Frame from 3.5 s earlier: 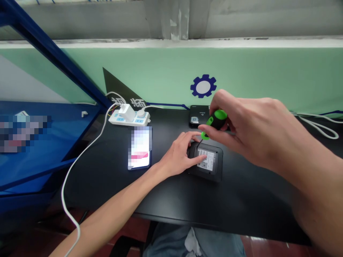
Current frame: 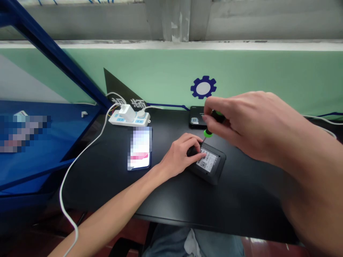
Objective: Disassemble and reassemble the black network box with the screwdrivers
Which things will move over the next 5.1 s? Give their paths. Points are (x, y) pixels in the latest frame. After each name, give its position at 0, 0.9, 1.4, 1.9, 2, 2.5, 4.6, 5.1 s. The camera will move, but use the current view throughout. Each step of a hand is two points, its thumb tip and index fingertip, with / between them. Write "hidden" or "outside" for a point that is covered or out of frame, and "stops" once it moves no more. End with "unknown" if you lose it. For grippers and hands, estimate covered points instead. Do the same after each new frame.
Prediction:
large lime-green and black screwdriver: (212, 126) (213, 127) (213, 126) (213, 127) (214, 125) (212, 126) (280, 120) (293, 144)
left hand: (205, 154)/(199, 153) (206, 155)/(204, 151) (206, 154)/(205, 151) (205, 154)/(198, 154) (204, 154)/(197, 152) (205, 155)/(194, 150) (189, 143)/(185, 158) unknown
right hand: (209, 118)/(218, 126) (210, 119)/(219, 126) (210, 122)/(216, 127) (209, 121)/(215, 126) (210, 123)/(214, 126) (208, 119)/(216, 126) (303, 113)/(282, 115) (320, 143)/(298, 139)

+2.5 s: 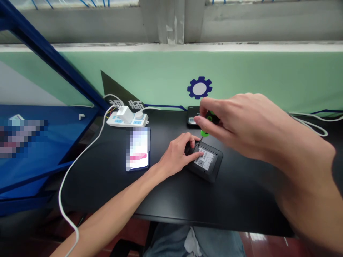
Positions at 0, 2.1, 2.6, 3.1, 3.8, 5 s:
large lime-green and black screwdriver: (208, 126) (272, 118) (284, 140) (268, 143) (234, 135) (213, 126)
left hand: (202, 153)/(192, 149) (185, 142)/(182, 157) unknown
right hand: (203, 119)/(211, 125) (292, 111)/(273, 113) (308, 139)/(289, 135) (285, 140)/(271, 139) (236, 131)/(235, 132) (204, 123)/(217, 124)

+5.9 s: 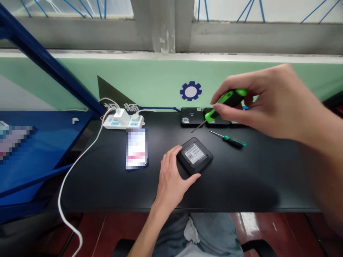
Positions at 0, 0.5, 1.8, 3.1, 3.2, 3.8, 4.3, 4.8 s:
black network box with white label: (195, 156) (194, 156) (194, 155) (196, 157) (196, 157) (196, 156) (209, 171) (194, 166)
large lime-green and black screwdriver: (220, 107) (245, 125) (224, 144) stops
left hand: (192, 172)/(183, 148) (193, 172)/(183, 148) (193, 171)/(184, 148) (191, 173)/(189, 152) (191, 174)/(189, 152) (201, 176)/(182, 158) (186, 165)/(178, 152) (194, 164)/(185, 158)
right hand: (217, 108)/(216, 113) (250, 125)/(248, 127) (229, 150)/(223, 146) (221, 160)/(217, 152) (216, 162)/(211, 155) (217, 157)/(210, 150) (214, 156)/(206, 155) (203, 163)/(202, 156)

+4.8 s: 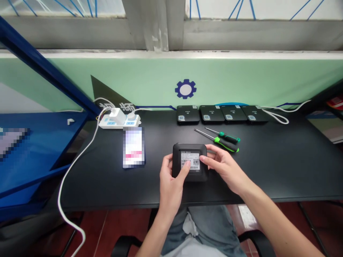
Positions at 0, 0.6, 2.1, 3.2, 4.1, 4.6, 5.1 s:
left hand: (189, 159)/(181, 155) (191, 175)/(178, 143) (190, 171)/(178, 144) (151, 157)/(162, 167) (170, 154)/(160, 151) (175, 154)/(169, 154) (187, 109)/(186, 115)
right hand: (197, 158)/(197, 152) (201, 153)/(198, 149) (198, 156)/(198, 150) (228, 153)/(222, 150) (214, 164)/(210, 156) (228, 155)/(225, 148) (233, 154)/(229, 150)

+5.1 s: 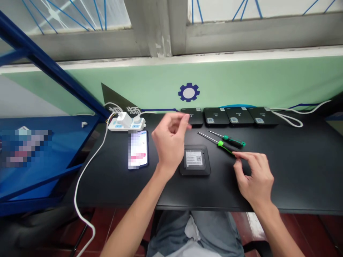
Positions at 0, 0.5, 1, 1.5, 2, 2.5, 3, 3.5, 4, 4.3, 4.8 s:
left hand: (188, 114)/(187, 120) (193, 127)/(194, 125) (198, 164)/(194, 140) (193, 181)/(199, 141) (189, 178)/(197, 139) (189, 178)/(198, 134) (190, 178)/(196, 133) (192, 178)/(192, 129) (193, 178)/(191, 128) stops
right hand: (237, 159)/(233, 155) (235, 159)/(230, 154) (235, 158)/(232, 152) (230, 157)/(229, 147) stops

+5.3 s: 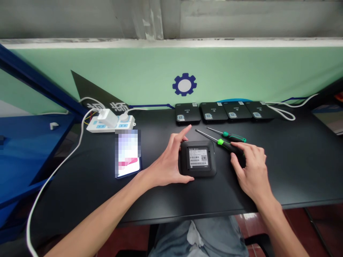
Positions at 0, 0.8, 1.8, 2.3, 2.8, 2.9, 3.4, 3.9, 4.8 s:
large lime-green and black screwdriver: (222, 143) (222, 143) (222, 143) (222, 143) (236, 138) (250, 138) (251, 160) (231, 161) (189, 134)
right hand: (232, 154)/(231, 145) (231, 154)/(230, 144) (229, 153)/(229, 141) (228, 152)/(228, 141) (239, 147)/(239, 140) (249, 146)/(251, 139) (250, 160)/(252, 156) (232, 162)/(234, 160) (192, 138)/(195, 134)

